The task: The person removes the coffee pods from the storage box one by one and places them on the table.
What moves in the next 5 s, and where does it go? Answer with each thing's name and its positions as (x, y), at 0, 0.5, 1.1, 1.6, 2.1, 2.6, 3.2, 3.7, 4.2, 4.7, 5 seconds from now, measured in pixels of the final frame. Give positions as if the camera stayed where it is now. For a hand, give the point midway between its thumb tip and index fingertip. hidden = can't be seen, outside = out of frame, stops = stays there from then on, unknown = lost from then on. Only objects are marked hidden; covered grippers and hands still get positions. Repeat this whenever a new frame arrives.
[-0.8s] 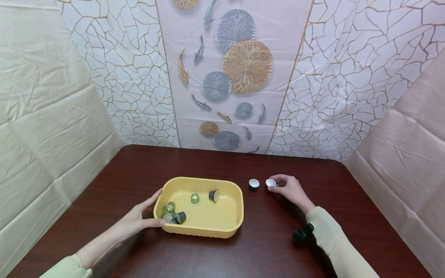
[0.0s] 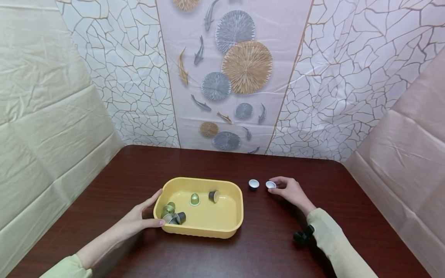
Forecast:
right hand: (273, 184) (273, 184) (274, 181) (271, 174) (261, 169) (248, 167) (230, 165) (207, 169) (187, 175) (176, 190) (175, 198)

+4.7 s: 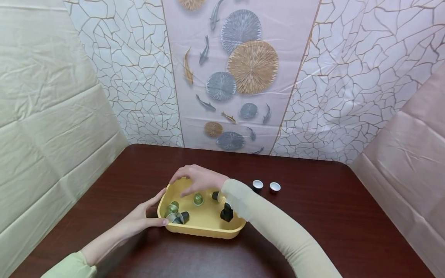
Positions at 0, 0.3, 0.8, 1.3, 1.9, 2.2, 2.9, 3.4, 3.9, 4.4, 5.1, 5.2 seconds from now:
green coffee pod with silver lid: (174, 206) (174, 206) (174, 206) (175, 208) (175, 208) (175, 208) (178, 197) (185, 186) (195, 180) (210, 178) (233, 173) (236, 173)
right hand: (180, 189) (179, 197) (179, 208) (180, 209) (180, 209) (181, 209) (182, 199) (189, 188) (198, 182) (212, 179) (234, 173) (238, 173)

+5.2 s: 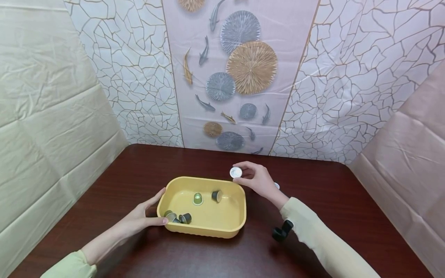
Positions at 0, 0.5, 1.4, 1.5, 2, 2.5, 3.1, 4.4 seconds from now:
green coffee pod with silver lid: (236, 173) (249, 181) (257, 196) stops
right hand: (237, 173) (251, 180) (259, 196) (259, 197) (259, 200) (260, 199) (261, 197) (263, 194)

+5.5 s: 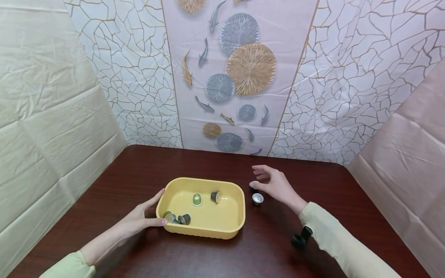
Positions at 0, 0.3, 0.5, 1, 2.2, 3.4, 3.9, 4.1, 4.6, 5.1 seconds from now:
dark coffee pod with silver lid: (184, 219) (184, 219) (184, 219) (184, 219) (184, 219) (184, 219) (183, 218) (182, 215) (184, 198) (187, 189)
right hand: (255, 174) (247, 171) (242, 170) (225, 170) (190, 187) (187, 218) (188, 219) (188, 216) (188, 201) (191, 191)

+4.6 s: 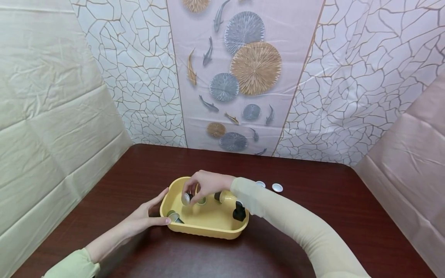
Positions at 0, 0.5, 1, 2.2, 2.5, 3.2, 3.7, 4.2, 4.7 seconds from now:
dark coffee pod with silver lid: (188, 198) (190, 189) (200, 182) (220, 183) (224, 182) (241, 177) (257, 181) (270, 186) (277, 193)
right hand: (192, 201) (195, 190) (205, 184) (223, 182) (227, 181) (243, 174) (259, 179) (270, 185) (279, 191)

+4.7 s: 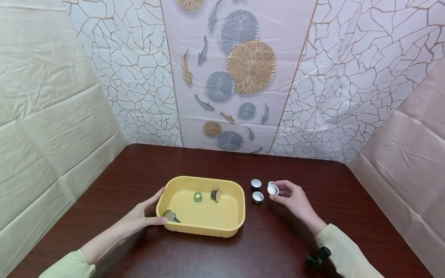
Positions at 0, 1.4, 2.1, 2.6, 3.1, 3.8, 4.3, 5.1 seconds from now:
dark coffee pod with silver lid: (273, 191) (275, 199) stops
right hand: (275, 189) (277, 198) (277, 198) (277, 198) (277, 199) (278, 198) (282, 197) (278, 181)

